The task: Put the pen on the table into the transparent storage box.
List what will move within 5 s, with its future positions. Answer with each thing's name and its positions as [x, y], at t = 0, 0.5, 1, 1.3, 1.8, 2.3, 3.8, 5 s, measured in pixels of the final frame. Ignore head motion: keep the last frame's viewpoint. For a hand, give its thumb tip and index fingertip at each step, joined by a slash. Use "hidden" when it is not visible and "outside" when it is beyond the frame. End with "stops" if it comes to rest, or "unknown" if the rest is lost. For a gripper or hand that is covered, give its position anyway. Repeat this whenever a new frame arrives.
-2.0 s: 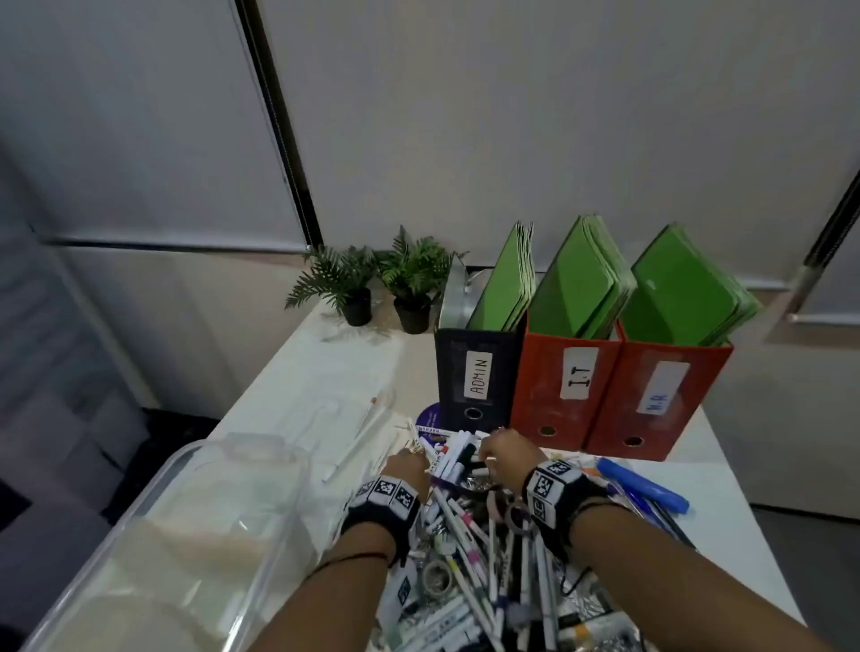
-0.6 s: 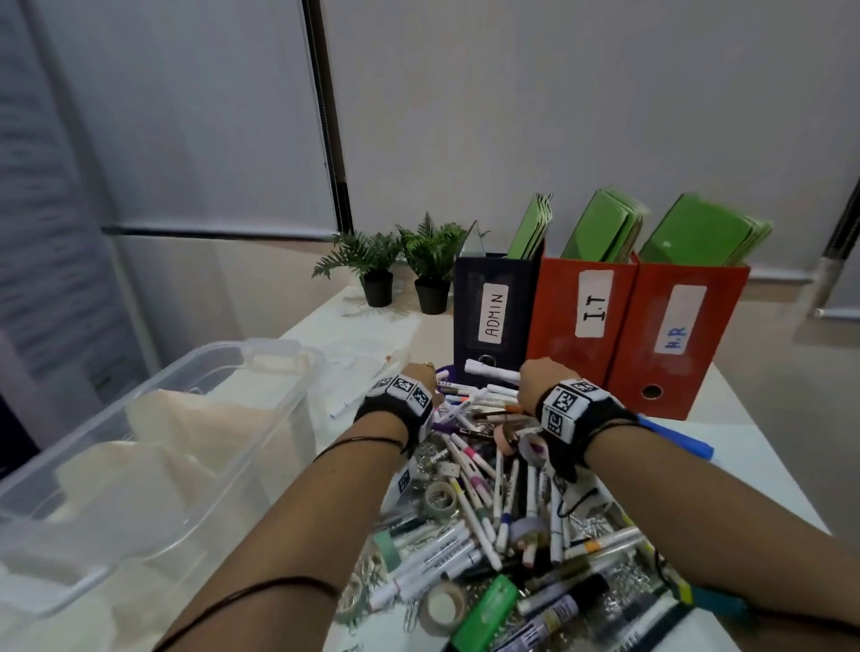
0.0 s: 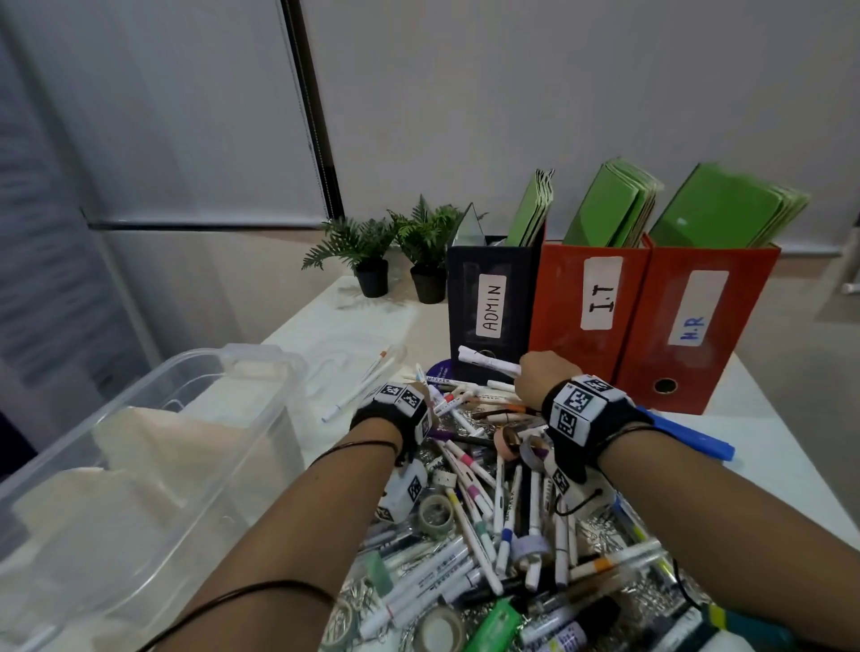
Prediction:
bunch of white markers: [497, 363] [482, 355] [387, 281] [272, 336] [236, 385] hidden hidden hidden
bunch of white pens with red and green bands: [425, 384] [446, 381] [317, 266] [201, 286] [204, 348] [258, 382] hidden hidden
left hand: [435, 426]/[427, 418] [416, 402]/[426, 381] [293, 323]/[290, 298] [170, 331]/[155, 318] [171, 361]/[167, 346] [232, 392]/[243, 368] [355, 430]/[360, 387] [375, 397]/[365, 363]
right hand: [524, 375]/[524, 379] [507, 371]/[510, 372] [397, 316]/[410, 305] [302, 359]/[308, 364] [263, 377]/[259, 358] [275, 374]/[287, 346] [419, 426]/[408, 422] [435, 350]/[432, 351]

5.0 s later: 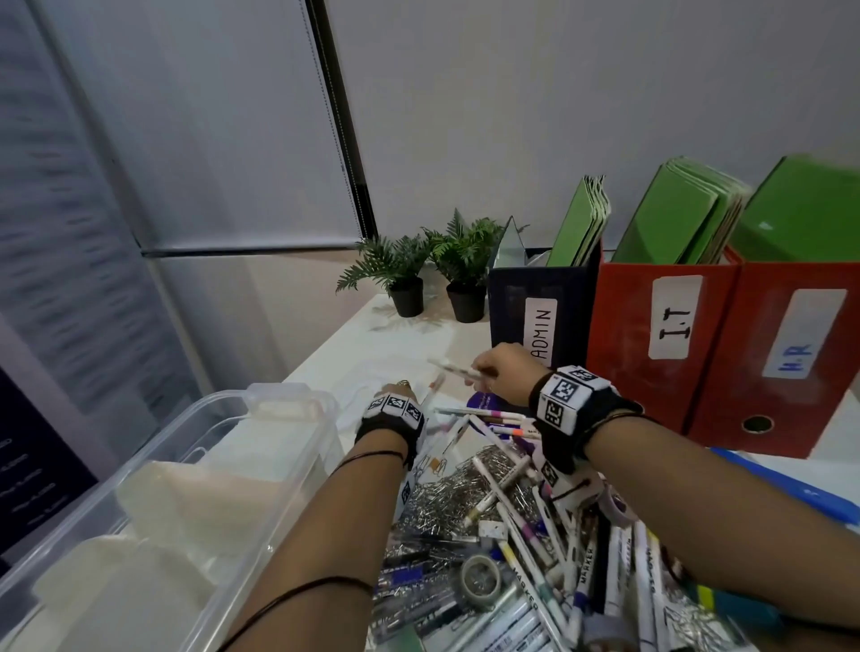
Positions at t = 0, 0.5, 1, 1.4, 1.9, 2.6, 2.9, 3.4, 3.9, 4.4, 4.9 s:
transparent storage box: [175, 538] [175, 538] [175, 538] [175, 538] [175, 538] [175, 538] [175, 538] [175, 538] [175, 538] [175, 538] [250, 543]
bunch of white pens with blue and tan bands: [464, 372] [457, 392] [461, 412] [463, 413] [465, 396] [358, 350] [274, 389] [278, 355] [333, 345] [308, 372] [242, 421]
bunch of thin white pens: hidden hidden hidden hidden [428, 390] [263, 258] [146, 296] [197, 330] [293, 407] hidden hidden
left hand: [413, 433]/[401, 395] [408, 422]/[402, 406] [427, 439]/[397, 417] [423, 436]/[428, 402] [415, 422]/[415, 402] [273, 267]/[275, 279] [161, 306]/[156, 318] [206, 339]/[198, 341] [272, 419]/[275, 406] [253, 421]/[266, 375] [217, 436]/[206, 416]
right hand: [477, 382]/[474, 382] [472, 408]/[482, 410] [473, 425]/[492, 419] [495, 422]/[495, 416] [489, 405]/[494, 399] [362, 372]/[382, 373] [273, 408]/[299, 407] [277, 375]/[302, 384] [330, 364]/[352, 377] [315, 387]/[331, 375] [269, 415]/[272, 405]

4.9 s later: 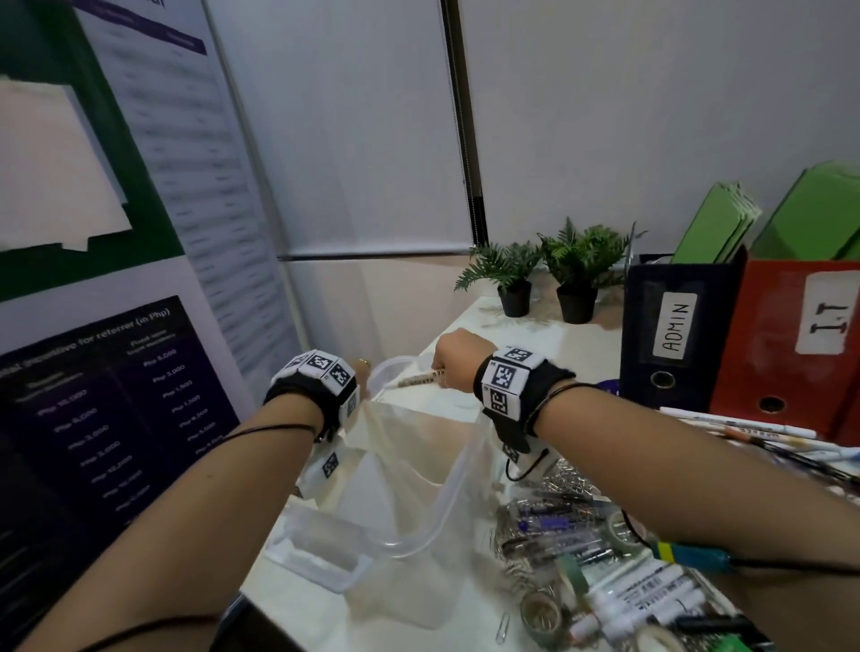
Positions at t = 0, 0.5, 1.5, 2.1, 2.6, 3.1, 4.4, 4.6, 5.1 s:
transparent storage box: [396, 491] [401, 480] [414, 456] [414, 456] [414, 456] [414, 456] [414, 456] [414, 456] [406, 491]
white pen with dark tip: hidden hidden hidden hidden hidden hidden [446, 380] [441, 400] hidden
white pens with orange bands: hidden hidden hidden [658, 427] [659, 429] [649, 418] [501, 307] [480, 286] [433, 382]
left hand: [364, 403]/[356, 386] [362, 387]/[374, 362] [585, 419]/[594, 406] [609, 432]/[624, 428] [625, 436]/[624, 420] [591, 402]/[590, 398] [415, 356]/[433, 356] [411, 377]/[439, 370] [370, 401]/[397, 349]
right hand: [442, 376]/[440, 369] [465, 366]/[453, 350] [699, 409]/[675, 406] [688, 417]/[681, 417] [678, 437]/[686, 427] [680, 421]/[667, 409] [485, 275]/[486, 287] [466, 258]/[466, 265] [427, 378]/[442, 377]

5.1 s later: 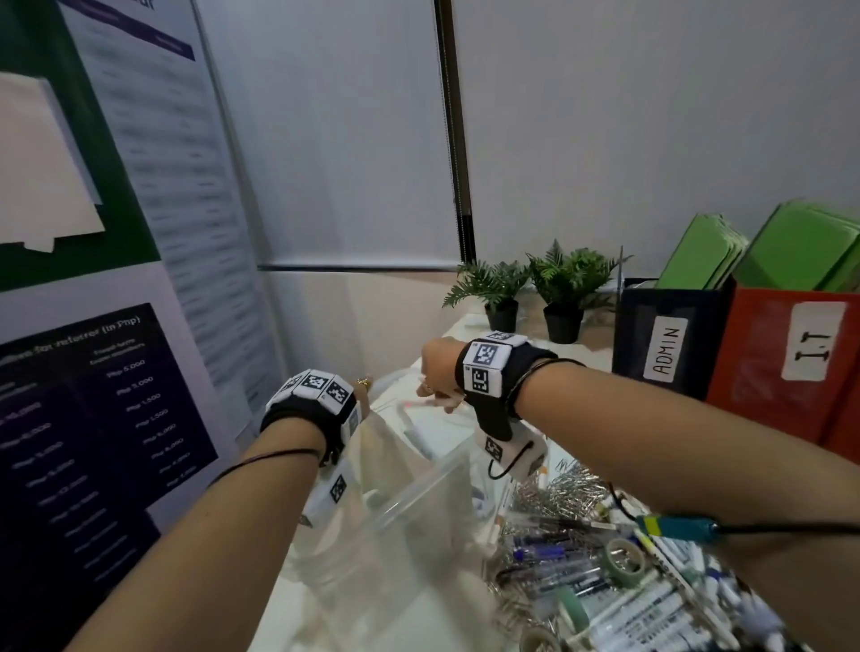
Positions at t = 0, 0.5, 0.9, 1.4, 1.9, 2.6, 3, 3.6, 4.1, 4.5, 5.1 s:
transparent storage box: [396, 518] [370, 542] stops
pair of white markers: hidden [622, 626] [622, 626] [622, 626] [634, 612] [623, 557] [582, 468] [398, 420] [345, 376] [383, 381] hidden
bunch of white markers with pale pink caps: hidden [635, 644] [635, 644] [635, 644] [657, 637] [668, 564] [633, 430] [456, 375] [418, 403] hidden hidden
left hand: [356, 419]/[385, 366] [408, 371]/[415, 341] [532, 443]/[550, 436] [652, 562]/[634, 553] [617, 618]/[591, 602] [584, 520]/[577, 515] [508, 449]/[518, 438] [366, 460]/[360, 448] [323, 426]/[315, 420] [384, 419]/[372, 415] [401, 421]/[391, 421]
right hand: [421, 397]/[437, 397] [521, 390]/[520, 385] [673, 572]/[651, 570] [692, 616]/[659, 601] [699, 617]/[665, 596] [682, 581]/[657, 569] [640, 463]/[630, 463] [482, 393]/[476, 391] [428, 402]/[435, 405] [453, 415]/[446, 405] [454, 423]/[456, 416]

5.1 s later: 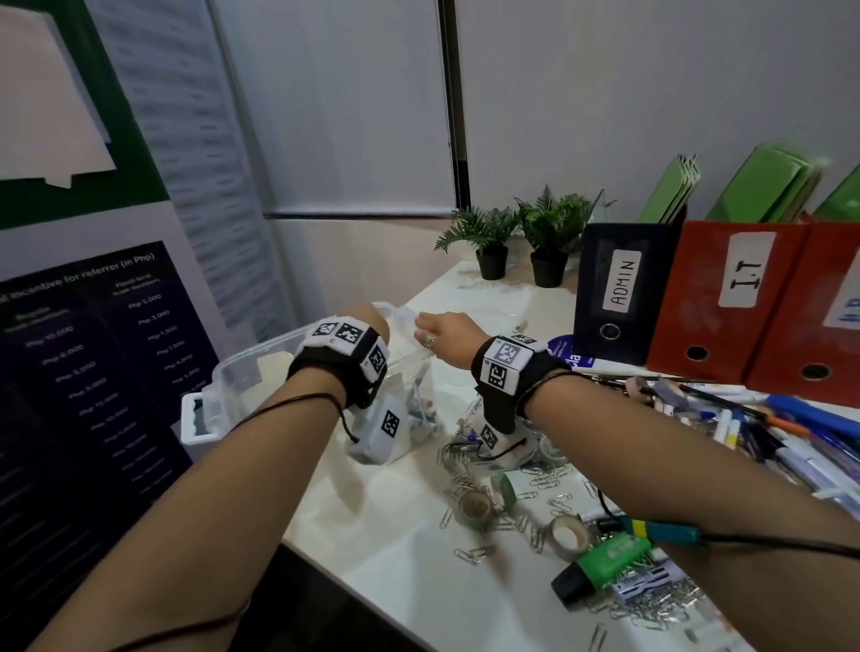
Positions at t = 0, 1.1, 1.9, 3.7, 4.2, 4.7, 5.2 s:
bunch of white pens with pink and yellow bands: hidden hidden hidden hidden [619, 401] [627, 373] [658, 358]
left hand: [376, 332]/[369, 334] [386, 404]/[376, 360] [415, 391]/[383, 325] [564, 433]/[571, 425] [555, 424]/[562, 395] [577, 440]/[573, 432] [577, 428]/[574, 418]
right hand: [420, 334]/[425, 332] [420, 381]/[417, 346] [395, 330]/[401, 325] [625, 429]/[622, 421] [633, 424]/[638, 395] [617, 387]/[631, 360] [643, 369]/[643, 355]

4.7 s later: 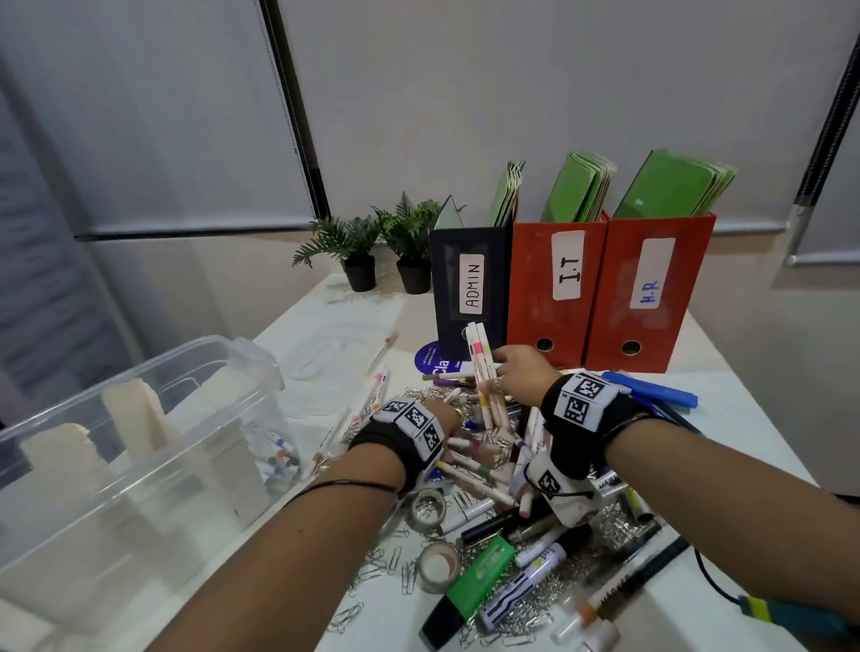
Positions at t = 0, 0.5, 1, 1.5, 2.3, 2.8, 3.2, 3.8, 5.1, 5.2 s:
bunch of white pens with pink and yellow bands: [484, 376] [507, 358] [398, 329] [317, 345] hidden hidden hidden hidden hidden hidden
white pen with purple band: hidden [470, 425] [251, 291] hidden hidden hidden hidden hidden hidden hidden
white pens with orange and pink bands: [372, 399] [372, 399] [372, 399] [372, 399] [372, 399] [372, 399] [368, 410] [371, 400] [216, 341] [221, 364]
left hand: [447, 453]/[444, 444] [445, 441]/[442, 429] [238, 326]/[234, 319] [226, 394]/[204, 380] [231, 409]/[129, 348] [307, 404]/[333, 380] [331, 429]/[327, 414] [339, 409]/[329, 395] [194, 399]/[175, 370] [196, 399]/[182, 379]
right hand: [475, 392]/[487, 362] [495, 371]/[494, 357] [396, 343]/[388, 327] [308, 354]/[298, 353] [204, 332]/[224, 342] [399, 372]/[387, 378] [375, 403]/[368, 397] [380, 392]/[389, 392] [191, 335]/[214, 328] [190, 360]/[222, 361]

